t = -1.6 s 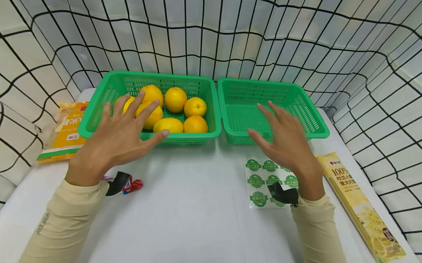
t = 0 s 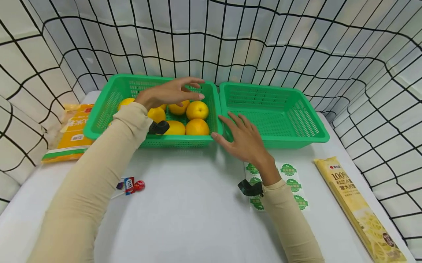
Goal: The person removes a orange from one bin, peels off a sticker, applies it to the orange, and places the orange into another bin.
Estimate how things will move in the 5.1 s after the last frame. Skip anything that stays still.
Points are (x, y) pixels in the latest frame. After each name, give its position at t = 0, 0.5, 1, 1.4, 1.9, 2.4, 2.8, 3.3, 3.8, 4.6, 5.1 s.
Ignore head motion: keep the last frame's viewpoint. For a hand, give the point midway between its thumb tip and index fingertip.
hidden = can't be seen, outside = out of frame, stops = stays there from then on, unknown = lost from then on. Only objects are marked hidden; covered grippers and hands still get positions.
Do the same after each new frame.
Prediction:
yellow-orange citrus fruit: (197, 110) (198, 111) (199, 109) (196, 101) (200, 133) (214, 174) (206, 170) (203, 167) (206, 171) stops
left hand: (195, 91) (200, 107) (200, 108) (196, 96) (197, 131) (210, 175) (196, 171) (193, 168) stops

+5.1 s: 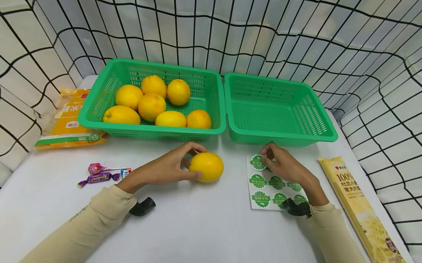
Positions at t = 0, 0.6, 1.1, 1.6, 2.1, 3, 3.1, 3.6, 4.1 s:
round green and white sticker: (258, 162) (237, 157) (212, 162) (211, 161) (212, 161) (208, 157) stops
left hand: (196, 163) (197, 163) (196, 162) (196, 162) (196, 161) (195, 155) stops
right hand: (253, 157) (234, 153) (210, 153) (208, 155) (206, 159) (206, 160) (206, 160) (205, 159) (213, 155)

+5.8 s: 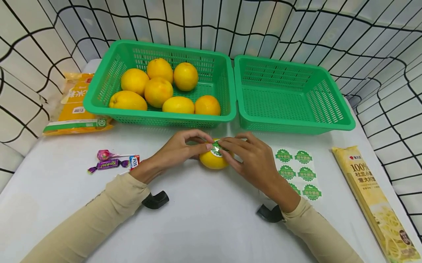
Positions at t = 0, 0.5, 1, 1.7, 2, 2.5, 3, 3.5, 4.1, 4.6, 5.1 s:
yellow-orange citrus fruit: (215, 155) (215, 156) (217, 155) (216, 155) (216, 156) (215, 156) (216, 156) (216, 157) (216, 158) (224, 160) (258, 157)
round green and white sticker: (216, 148) (216, 149) (221, 147) (218, 149) (219, 151) (217, 151) (220, 150) (219, 151) (217, 154) (227, 156) (264, 152)
left hand: (204, 144) (203, 144) (205, 145) (203, 145) (203, 146) (202, 146) (201, 149) (203, 147) (202, 145) (211, 141) (263, 88)
right hand: (212, 147) (211, 147) (211, 148) (219, 146) (217, 146) (215, 144) (210, 149) (209, 151) (208, 155) (215, 159) (247, 154)

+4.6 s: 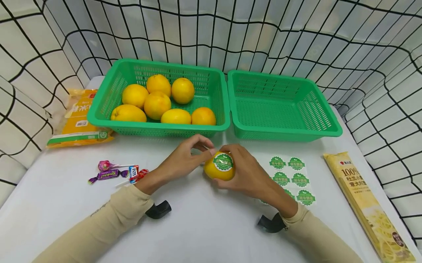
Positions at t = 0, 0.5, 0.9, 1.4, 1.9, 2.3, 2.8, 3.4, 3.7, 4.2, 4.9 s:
yellow-orange citrus fruit: (220, 166) (252, 162) (267, 153) (276, 106) (252, 101) (254, 104) (245, 98) stops
round green and white sticker: (223, 162) (258, 157) (272, 148) (281, 99) (251, 93) (253, 97) (245, 91) stops
left hand: (207, 148) (253, 97) (245, 79) (231, 91) stops
right hand: (211, 165) (241, 159) (255, 152) (265, 105) (241, 97) (241, 103) (233, 96) stops

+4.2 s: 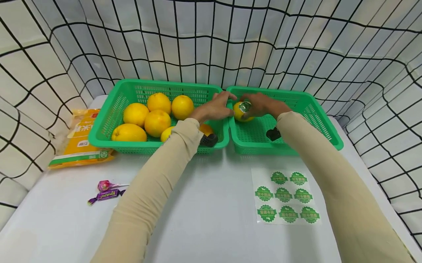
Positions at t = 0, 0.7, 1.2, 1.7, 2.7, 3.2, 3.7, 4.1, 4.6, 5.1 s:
left hand: (227, 106) (227, 105) (227, 105) (227, 105) (227, 106) (228, 103) (199, 104) (174, 113) (167, 114) (184, 83)
right hand: (233, 109) (233, 109) (232, 110) (232, 110) (233, 109) (237, 106) (250, 112) (239, 126) (214, 130) (213, 131)

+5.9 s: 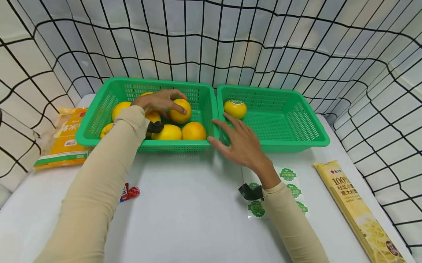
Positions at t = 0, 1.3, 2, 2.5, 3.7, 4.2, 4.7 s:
yellow-orange citrus fruit: (180, 111) (193, 157) (204, 177) (199, 176) stops
round green and white sticker: (253, 186) hidden hidden hidden (255, 187) (256, 184) (214, 171)
left hand: (180, 107) (188, 148) (198, 175) (196, 174) (195, 174) (194, 174) (193, 172)
right hand: (203, 129) (209, 128) (210, 127) (212, 127) (248, 187) (250, 179) (212, 163)

